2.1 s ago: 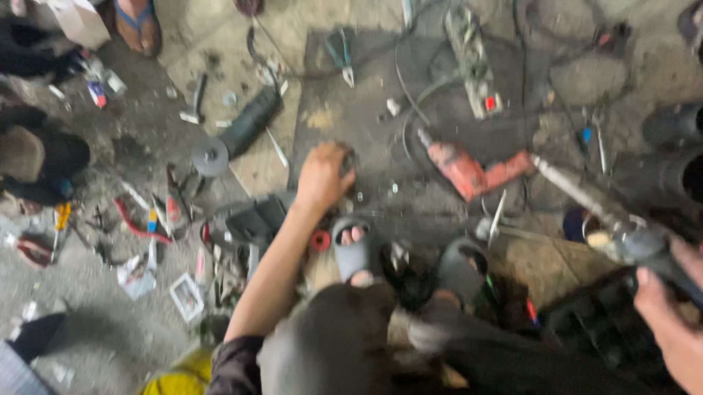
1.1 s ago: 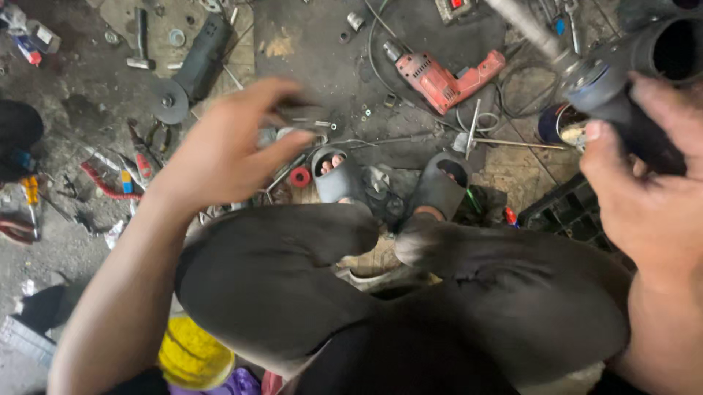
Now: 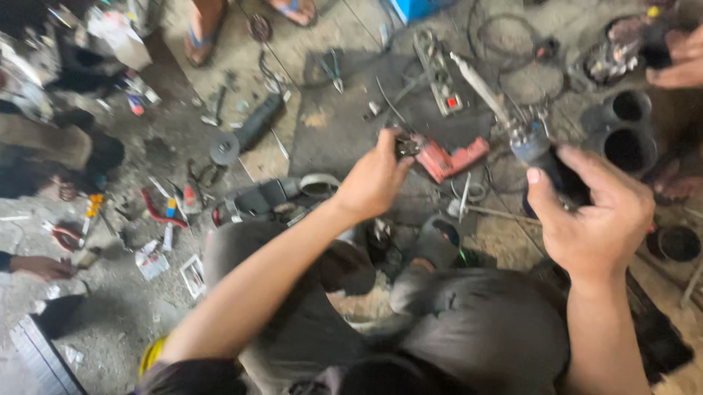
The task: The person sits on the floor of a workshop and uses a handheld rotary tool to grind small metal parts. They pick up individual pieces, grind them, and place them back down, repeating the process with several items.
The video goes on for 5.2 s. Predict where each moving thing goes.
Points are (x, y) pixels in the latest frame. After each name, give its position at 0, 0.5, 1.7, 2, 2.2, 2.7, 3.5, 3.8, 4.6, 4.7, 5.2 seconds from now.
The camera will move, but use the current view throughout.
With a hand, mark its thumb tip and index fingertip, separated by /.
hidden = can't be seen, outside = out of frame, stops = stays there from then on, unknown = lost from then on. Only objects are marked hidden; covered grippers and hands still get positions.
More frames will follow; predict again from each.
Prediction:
soldering iron with dark blue handle: (525, 137) (508, 133) (487, 163) (487, 160) (487, 161) (480, 162) (476, 165) (475, 169) (478, 174) stops
small dark motor brush holder plate: (405, 146) (359, 123) (361, 134) (358, 129) (357, 134) (359, 135) stops
left hand: (405, 171)/(393, 148) (364, 145)/(364, 105) (364, 155)/(364, 110) (367, 149)/(352, 97) (368, 154)/(356, 110) (370, 159)/(359, 116) (374, 159)/(364, 120) stops
right hand: (534, 171)/(561, 154) (519, 158)/(544, 141) (508, 175)/(519, 144) (505, 171)/(519, 136) (507, 175)/(519, 140) (501, 179)/(511, 141) (496, 183)/(506, 149) (497, 186)/(506, 152) (502, 196)/(510, 160) stops

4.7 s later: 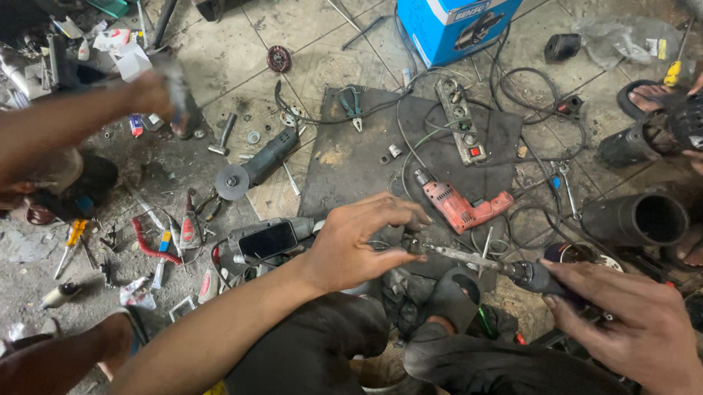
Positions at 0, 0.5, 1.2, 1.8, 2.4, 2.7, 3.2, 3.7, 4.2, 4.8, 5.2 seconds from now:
soldering iron with dark blue handle: (522, 272) (521, 275) (521, 275) (519, 275) (519, 278) (524, 279) (521, 276) (519, 277) (483, 267) (453, 290) (453, 288)
small dark motor brush holder plate: (405, 239) (408, 240) (409, 240) (408, 238) (404, 238) (406, 241) (406, 237) (404, 237) (399, 227) (400, 261) (406, 258)
left hand: (418, 262)/(416, 223) (420, 267)/(416, 223) (421, 267)/(416, 223) (421, 262)/(407, 220) (419, 261)/(397, 206) (419, 262)/(401, 212) (418, 259)/(401, 215) (418, 261)/(399, 213) (408, 246)/(398, 208) (408, 271)/(401, 247) (408, 271)/(405, 246)
right hand: (551, 303)/(557, 264) (551, 298)/(560, 264) (549, 296)/(559, 262) (547, 300)/(556, 267) (547, 301)/(556, 270) (550, 302)/(559, 268) (550, 301)/(560, 269) (548, 302)/(556, 270) (504, 289)/(507, 265) (461, 299)/(464, 286) (460, 300)/(464, 286)

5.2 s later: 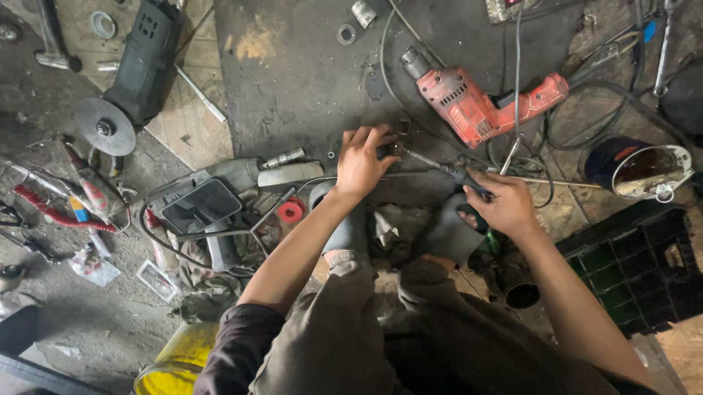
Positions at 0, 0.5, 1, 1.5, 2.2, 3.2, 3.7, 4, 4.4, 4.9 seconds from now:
left hand: (395, 160)/(385, 129) (394, 161)/(390, 131) (393, 163)/(388, 134) (386, 176)/(379, 153) (365, 184)/(369, 175) (389, 166)/(386, 163) stops

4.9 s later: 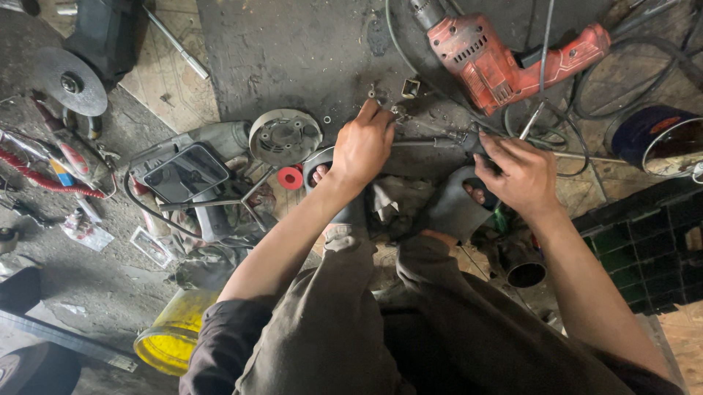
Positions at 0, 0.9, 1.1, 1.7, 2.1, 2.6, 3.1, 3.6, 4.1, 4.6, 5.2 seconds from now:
soldering iron with dark blue handle: (467, 139) (468, 139) (469, 139) (469, 136) (470, 135) (468, 133) (467, 131) (464, 134) (459, 168) (533, 239) outside
small dark motor brush holder plate: (389, 105) (389, 105) (389, 105) (389, 105) (389, 105) (389, 105) (391, 109) (386, 112) (336, 181) outside outside
left hand: (392, 126)/(390, 120) (393, 124)/(391, 118) (394, 124)/(391, 117) (392, 119)/(389, 115) (368, 90)/(357, 57) (391, 130)/(397, 88) (389, 127)/(398, 94) (385, 129)/(394, 95) (367, 165)/(371, 130) (375, 252)/(375, 221) outside
right hand: (479, 158)/(482, 134) (482, 156)/(485, 133) (482, 156)/(486, 133) (481, 154)/(484, 131) (483, 153)/(486, 131) (482, 151)/(484, 129) (484, 150)/(485, 128) (480, 153)/(483, 128) (474, 183)/(480, 153) (559, 267)/(586, 233) outside

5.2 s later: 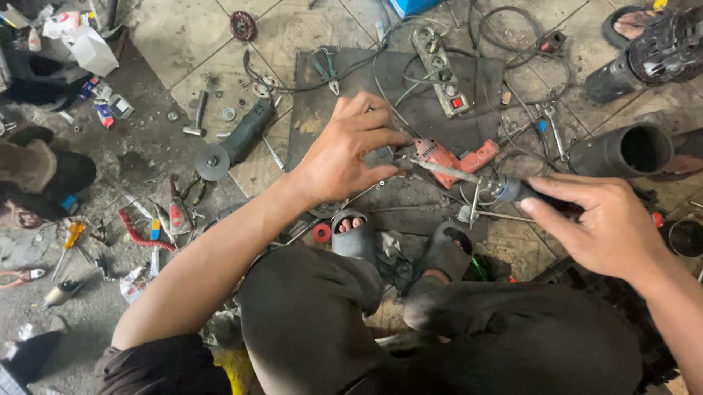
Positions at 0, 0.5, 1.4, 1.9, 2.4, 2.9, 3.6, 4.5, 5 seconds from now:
soldering iron with dark blue handle: (502, 187) (509, 193) (524, 195) (520, 192) (521, 195) (522, 194) (523, 193) (518, 192) (515, 193)
small dark motor brush holder plate: (393, 159) (390, 177) (395, 172) stops
left hand: (393, 179)/(405, 141) (395, 195)/(407, 156) (398, 196)/(407, 159) (400, 198)/(409, 160) (398, 197)/(410, 159) (400, 191)/(409, 153) (401, 191)/(409, 153) (401, 190)/(405, 152) (401, 194)/(404, 156)
right hand: (529, 208)/(533, 182) (541, 205)/(540, 181) (552, 206)/(552, 178) (545, 203)/(546, 174) (546, 206)/(547, 177) (549, 208)/(550, 177) (551, 207)/(552, 178) (549, 213)/(547, 180) (542, 209)/(541, 181)

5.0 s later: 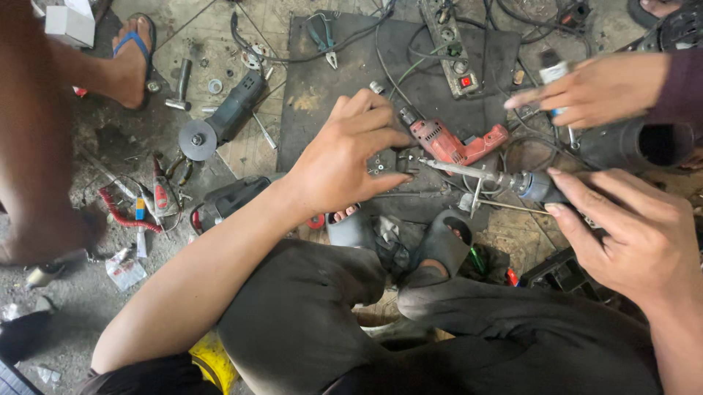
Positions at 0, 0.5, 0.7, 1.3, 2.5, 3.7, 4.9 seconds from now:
soldering iron with dark blue handle: (527, 184) (523, 186) (519, 187) (519, 187) (530, 220) (512, 212) (557, 217)
small dark motor brush holder plate: (393, 162) (392, 162) (391, 163) (387, 159) (405, 189) (394, 196) (382, 202)
left hand: (402, 185)/(405, 143) (399, 184)/(405, 144) (398, 185)/(403, 145) (396, 183)/(404, 143) (409, 210)/(414, 175) (400, 213)/(406, 190) (270, 312)/(242, 302)
right hand: (556, 202)/(558, 172) (547, 203)/(553, 173) (546, 204)/(552, 174) (544, 204)/(547, 175) (549, 243)/(545, 231) (531, 232)/(535, 205) (578, 239)/(585, 224)

